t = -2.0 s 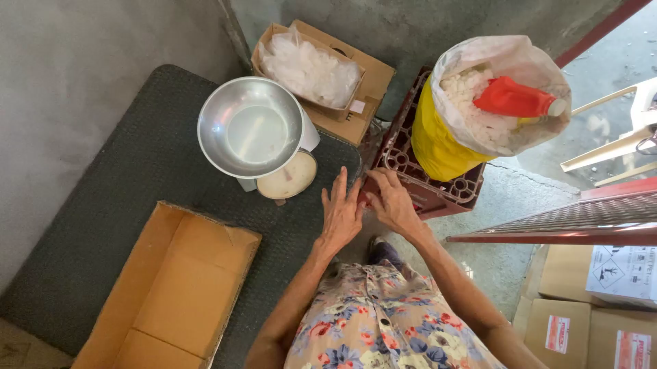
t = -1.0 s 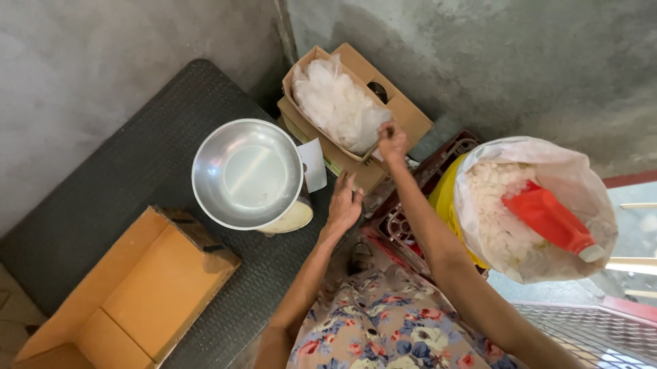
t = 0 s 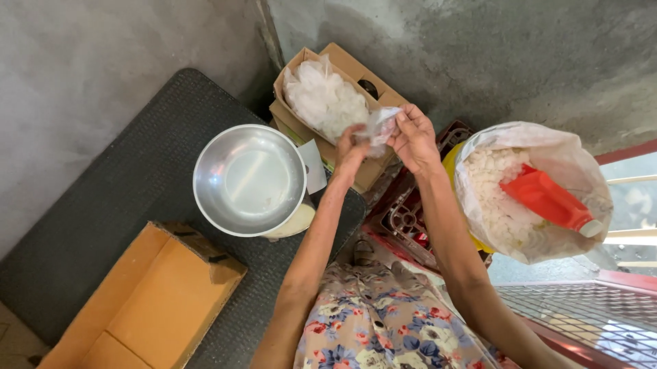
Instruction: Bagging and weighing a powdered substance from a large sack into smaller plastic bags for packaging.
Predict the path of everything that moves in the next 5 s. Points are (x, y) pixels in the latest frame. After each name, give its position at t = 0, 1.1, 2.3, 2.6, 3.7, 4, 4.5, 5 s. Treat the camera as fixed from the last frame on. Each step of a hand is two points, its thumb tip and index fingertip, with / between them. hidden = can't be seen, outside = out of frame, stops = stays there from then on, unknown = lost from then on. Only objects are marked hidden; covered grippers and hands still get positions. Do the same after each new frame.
small clear plastic bag: (379, 128) (400, 199) (396, 240) (416, 241) (413, 224) (419, 219) (445, 186) (467, 151)
left hand: (371, 143)/(365, 126) (388, 225)/(381, 194) (380, 199)/(387, 200) (397, 245)/(394, 222) (386, 221)/(400, 211) (402, 209)/(404, 197) (426, 189)/(427, 175) (462, 171)/(445, 143)
right hand: (401, 112)/(398, 114) (435, 187)/(421, 185) (407, 255)/(408, 243) (445, 237)/(435, 224) (451, 226)/(456, 214) (444, 239)/(445, 219) (519, 243)/(521, 232) (545, 211)/(558, 198)

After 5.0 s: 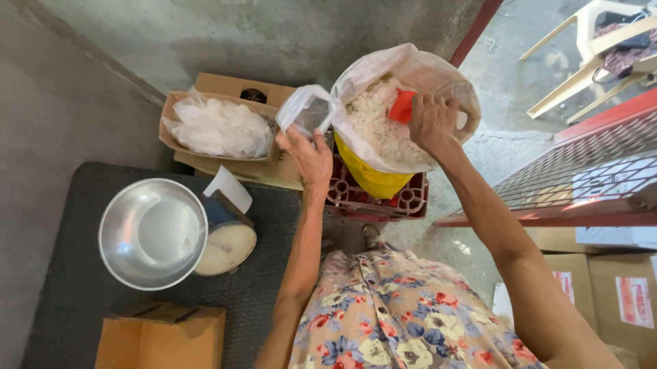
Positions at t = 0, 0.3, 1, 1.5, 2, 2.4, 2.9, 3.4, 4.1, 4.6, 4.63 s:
small clear plastic bag: (309, 112) (303, 97) (330, 63) (333, 63) (315, 55) (316, 71) (320, 49) (377, 66) (347, 90) (197, 185) (189, 193)
red plastic scoop with white cap: (415, 107) (424, 111) (406, 108) (379, 97) (398, 108) (405, 111) (404, 117) (393, 118) (380, 127) (263, 171) (253, 176)
left hand: (317, 130)/(288, 117) (311, 113)/(288, 105) (350, 85)/(332, 69) (352, 86)/(343, 71) (317, 61)/(296, 45) (306, 55)/(302, 54) (316, 38)/(314, 33) (374, 54)/(379, 46) (355, 118)/(363, 104) (184, 208)/(176, 190) (174, 215)/(166, 198)
right hand: (416, 119)/(419, 102) (431, 117)/(436, 108) (412, 114)/(419, 109) (386, 101)/(393, 93) (405, 114)/(416, 107) (416, 121)/(427, 116) (417, 127)/(430, 125) (402, 129)/(410, 132) (386, 137)/(395, 136) (275, 184)/(282, 178) (266, 189)/(272, 182)

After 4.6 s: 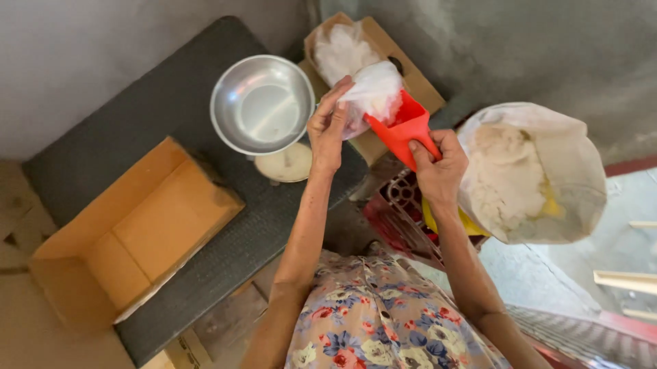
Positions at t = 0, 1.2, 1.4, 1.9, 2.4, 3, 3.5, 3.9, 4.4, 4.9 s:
small clear plastic bag: (371, 95) (276, 98) (275, 96) (268, 103) (280, 101) (272, 102) (274, 101) (280, 93) (267, 94) (267, 94)
red plastic scoop with white cap: (404, 126) (265, 77) (257, 66) (248, 75) (265, 75) (248, 81) (267, 78) (287, 62) (513, 96) (549, 190)
left hand: (345, 103)/(351, 85) (226, 86)/(231, 81) (227, 85)/(234, 79) (221, 85)/(223, 75) (240, 87)/(242, 77) (226, 86)/(225, 74) (228, 86)/(226, 73) (227, 86)/(217, 69) (327, 81)/(324, 61) (466, 139)/(469, 129)
right hand: (417, 142)/(427, 141) (266, 67)/(262, 66) (257, 49)/(255, 57) (251, 66)/(246, 74) (265, 59)/(263, 68) (264, 68)/(251, 76) (286, 67)/(275, 68) (319, 70)/(320, 59) (545, 129)/(564, 117) (557, 199)/(573, 194)

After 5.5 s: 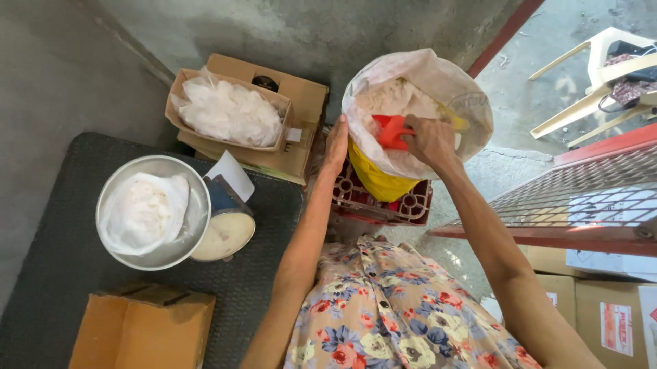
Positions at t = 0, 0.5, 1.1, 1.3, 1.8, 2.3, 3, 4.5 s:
small clear plastic bag: (147, 212) (147, 212) (147, 212) (147, 212) (147, 212) (147, 212) (147, 212) (122, 225)
red plastic scoop with white cap: (395, 132) (390, 125) (390, 124) (408, 125) (411, 121) (310, 140) (108, 247) (72, 253)
left hand: (343, 117)/(348, 113) (349, 118)/(351, 113) (352, 120)/(348, 115) (354, 122)/(344, 118) (349, 128)/(341, 116) (261, 193)/(253, 178) (66, 267)/(32, 272) (43, 259)/(45, 246)
right hand: (403, 136)/(408, 128) (399, 130)/(405, 121) (398, 130)/(409, 123) (422, 135)/(434, 128) (434, 131)/(445, 122) (347, 145)/(357, 138) (129, 234)/(114, 216) (78, 245)/(61, 242)

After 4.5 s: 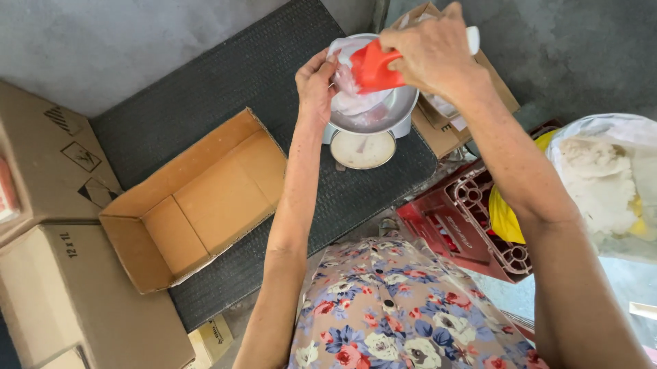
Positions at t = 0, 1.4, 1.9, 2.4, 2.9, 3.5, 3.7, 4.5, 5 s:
red plastic scoop with white cap: (382, 67) outside outside (651, 185) (651, 175) outside (649, 185) (592, 150) (438, 89)
left hand: (333, 56)/(338, 48) (536, 121)/(549, 96) (573, 150)/(572, 142) (583, 133)/(584, 140) (588, 141)/(590, 156) (625, 139)/(619, 133) (612, 151)/(614, 139) (500, 166)/(502, 154) (312, 107)/(301, 91)
right hand: (391, 65)/(389, 52) outside outside outside outside outside outside (632, 176)/(641, 174) (468, 98)/(477, 87)

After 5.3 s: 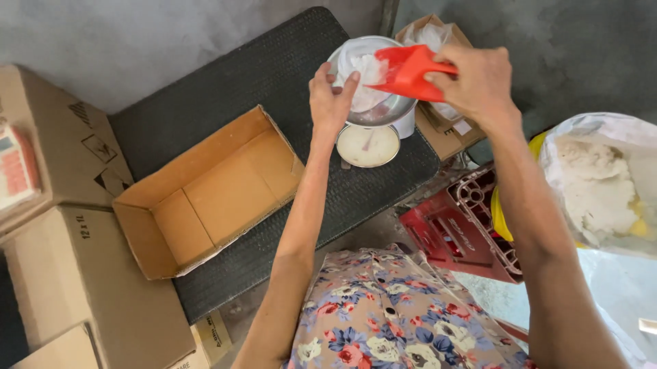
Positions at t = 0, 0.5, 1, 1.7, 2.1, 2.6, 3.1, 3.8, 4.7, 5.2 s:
small clear plastic bag: (361, 78) (362, 86) (364, 82) (380, 84) (380, 84) (380, 84) (380, 84) (391, 66) (404, 71) (397, 72)
red plastic scoop with white cap: (413, 72) (396, 66) (398, 70) (614, 121) (612, 200) stops
left hand: (355, 77)/(327, 64) (344, 72)/(342, 65) (340, 78)/(332, 64) (444, 101)/(453, 99) (569, 164)/(580, 169) (544, 150)/(549, 137) (347, 99)/(332, 81) (364, 56)/(367, 48) (342, 54)/(343, 49) (359, 43)/(359, 33)
right hand: (427, 76)/(439, 65) (410, 73)/(409, 66) (418, 78)/(422, 71) (645, 156)/outside outside (565, 134)/(571, 119) (417, 74)/(420, 59) (408, 23)/(408, 23) outside (399, 121)/(405, 73)

